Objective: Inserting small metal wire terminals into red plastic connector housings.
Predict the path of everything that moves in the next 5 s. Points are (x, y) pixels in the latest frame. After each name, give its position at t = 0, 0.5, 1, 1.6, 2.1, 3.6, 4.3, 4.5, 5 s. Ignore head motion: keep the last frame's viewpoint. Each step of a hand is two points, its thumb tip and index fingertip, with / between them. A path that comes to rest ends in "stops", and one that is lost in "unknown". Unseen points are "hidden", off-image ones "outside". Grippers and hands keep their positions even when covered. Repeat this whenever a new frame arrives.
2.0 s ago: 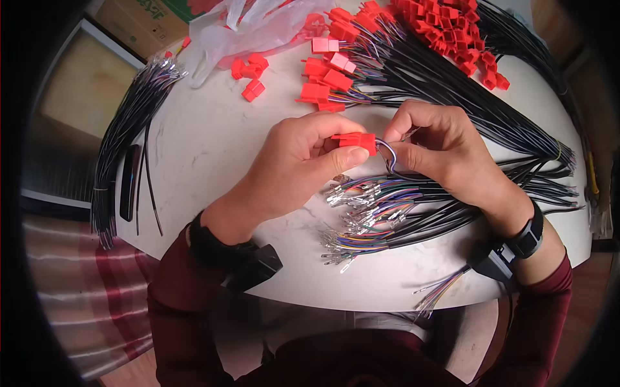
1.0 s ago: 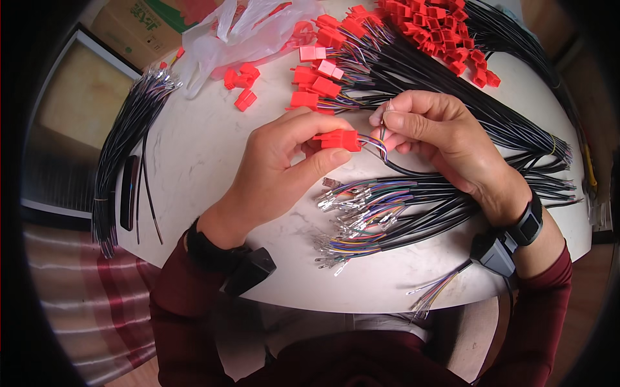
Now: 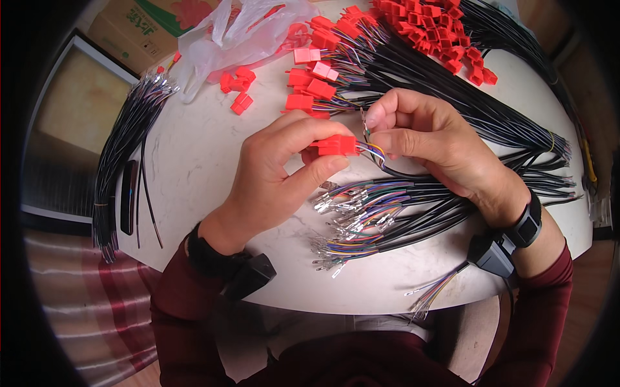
black cable with red connector housing: (340, 146) (343, 148) (346, 151) (342, 155) (339, 160) (342, 161) (338, 158) stops
left hand: (331, 161)/(338, 137) (333, 164)/(340, 139) (338, 166)/(345, 142) (343, 172)/(348, 149) (350, 176)/(353, 154) (357, 178)/(345, 152) (346, 179)/(342, 150) (342, 175)/(339, 149) (341, 174)/(344, 148)
right hand: (381, 139)/(372, 124) (384, 138)/(381, 128) (380, 152)/(378, 149) (383, 159)/(377, 148) (382, 152)/(383, 143) (373, 153)/(372, 148) (375, 146)/(371, 136) (375, 151)/(372, 145) (386, 158)/(388, 155)

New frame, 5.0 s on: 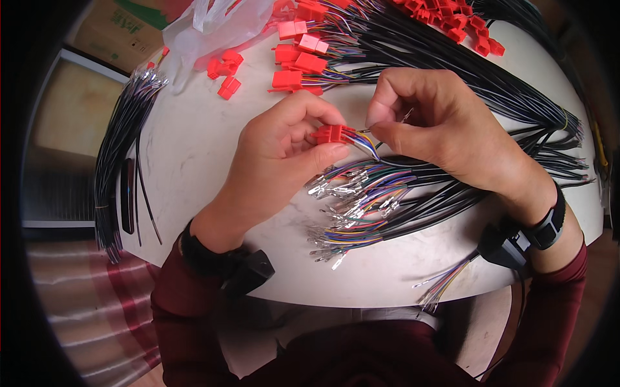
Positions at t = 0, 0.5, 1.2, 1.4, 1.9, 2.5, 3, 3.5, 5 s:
black cable with red connector housing: (334, 134) (340, 134) (339, 131) (337, 131) (340, 134) (340, 132) (344, 138) (342, 134) (327, 122)
left hand: (337, 154)/(340, 125) (330, 153)/(336, 119) (330, 148)/(334, 114) (331, 148)/(338, 117) (337, 145)/(345, 120) (342, 144)/(345, 121) (343, 145)/(349, 126) (338, 146)/(347, 123) (331, 136)/(330, 109)
right hand: (387, 134)/(388, 131) (391, 144)/(390, 141) (385, 139)/(380, 124) (376, 141)/(372, 125) (383, 143)/(377, 143) (383, 145)/(375, 146) (376, 148)/(373, 155) (379, 141)/(372, 149) (394, 87)/(380, 88)

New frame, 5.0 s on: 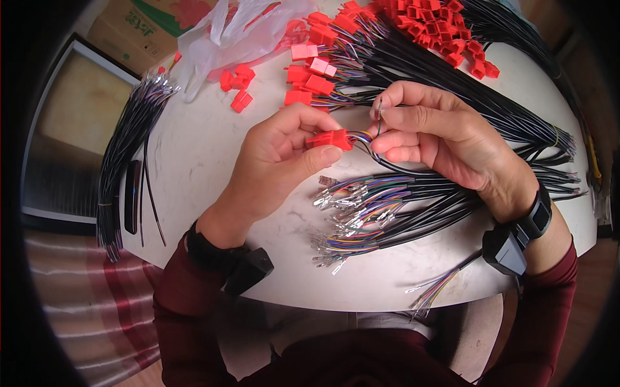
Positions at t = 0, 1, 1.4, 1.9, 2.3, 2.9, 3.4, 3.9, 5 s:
black cable with red connector housing: (333, 140) (335, 142) (335, 144) (343, 146) (344, 148) (346, 150) (346, 154) (328, 131) (341, 29)
left hand: (336, 153)/(336, 129) (336, 161)/(335, 131) (332, 162)/(334, 130) (333, 162)/(340, 133) (340, 156)/(348, 134) (343, 158)/(351, 138) (344, 162)/(353, 142) (330, 142)/(336, 119) (310, 118)/(296, 76)
right hand: (393, 112)/(381, 112) (391, 124)/(386, 125) (394, 141)/(395, 138) (391, 147)/(386, 141) (384, 157)/(377, 148) (388, 156)/(382, 145) (382, 159)/(379, 159) (385, 145)/(387, 149) (424, 76)/(424, 68)

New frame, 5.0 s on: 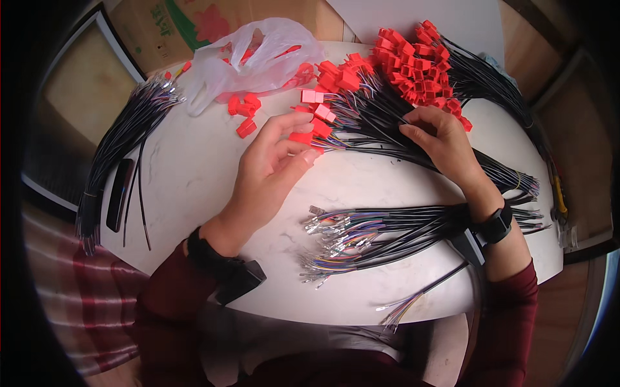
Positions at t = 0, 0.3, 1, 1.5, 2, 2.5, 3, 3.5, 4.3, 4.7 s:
black cable with red connector housing: (348, 80) (339, 91) (338, 102) stops
black cable with colored wires and bare metal terminals: hidden hidden hidden hidden (380, 197) (380, 190) (366, 200) (367, 179) (363, 196) (367, 194)
left hand: (312, 153)/(305, 115) (313, 159)/(313, 128) (313, 168)/(322, 155) (318, 163)/(325, 153) (334, 184)/(337, 195) (331, 181)/(342, 182) (317, 151)/(354, 176) (310, 149)/(347, 175) (332, 186)/(334, 174) (326, 189)/(331, 180)
right hand: (408, 127)/(408, 120) (411, 133)/(408, 120) (399, 250)/(393, 243) (370, 237)/(371, 229) (395, 208)/(407, 210) (391, 196)/(399, 198) (372, 208)/(372, 204) (370, 190)/(369, 198) (369, 193)/(366, 198) (372, 187)/(372, 196)

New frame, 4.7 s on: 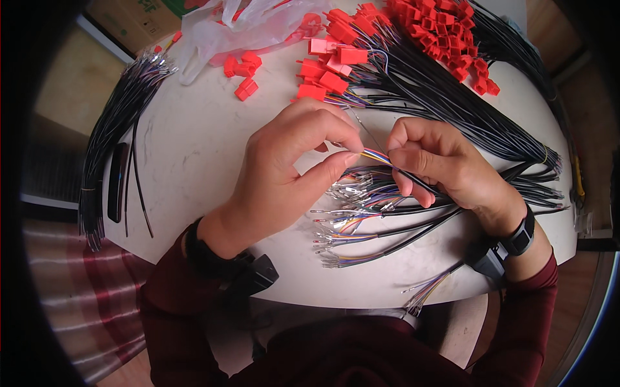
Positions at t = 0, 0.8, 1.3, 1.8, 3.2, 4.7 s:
black cable with colored wires and bare metal terminals: (392, 164) (396, 170) (387, 173) (392, 166) (394, 168) (395, 176)
left hand: (343, 157)/(350, 147) (341, 160)/(346, 151) (348, 159)/(350, 146) (346, 153)/(354, 123) (341, 159)/(351, 148) (343, 165)/(354, 158)
right hand: (398, 155)/(397, 165) (398, 157)/(383, 157) (395, 177)/(385, 172) (395, 162)/(389, 165) (395, 154)/(392, 172) (391, 159)/(387, 172)

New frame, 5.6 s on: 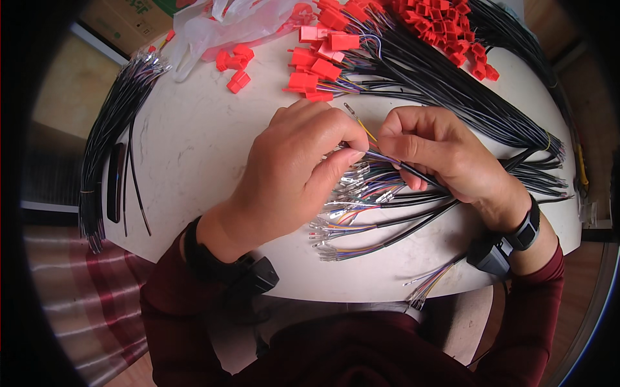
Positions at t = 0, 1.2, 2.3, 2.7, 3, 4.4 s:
black cable with colored wires and bare metal terminals: (398, 163) (401, 163) (386, 179) (383, 173) (383, 171) (398, 155)
left hand: (343, 153)/(353, 145) (363, 152)/(364, 164) (358, 148)/(360, 141) (327, 107)/(350, 111) (335, 116)/(354, 131) (355, 137)/(350, 136)
right hand: (387, 142)/(385, 157) (388, 145)/(389, 158) (385, 160)/(373, 147) (381, 163)/(373, 164) (381, 154)/(377, 164) (384, 156)/(391, 154)

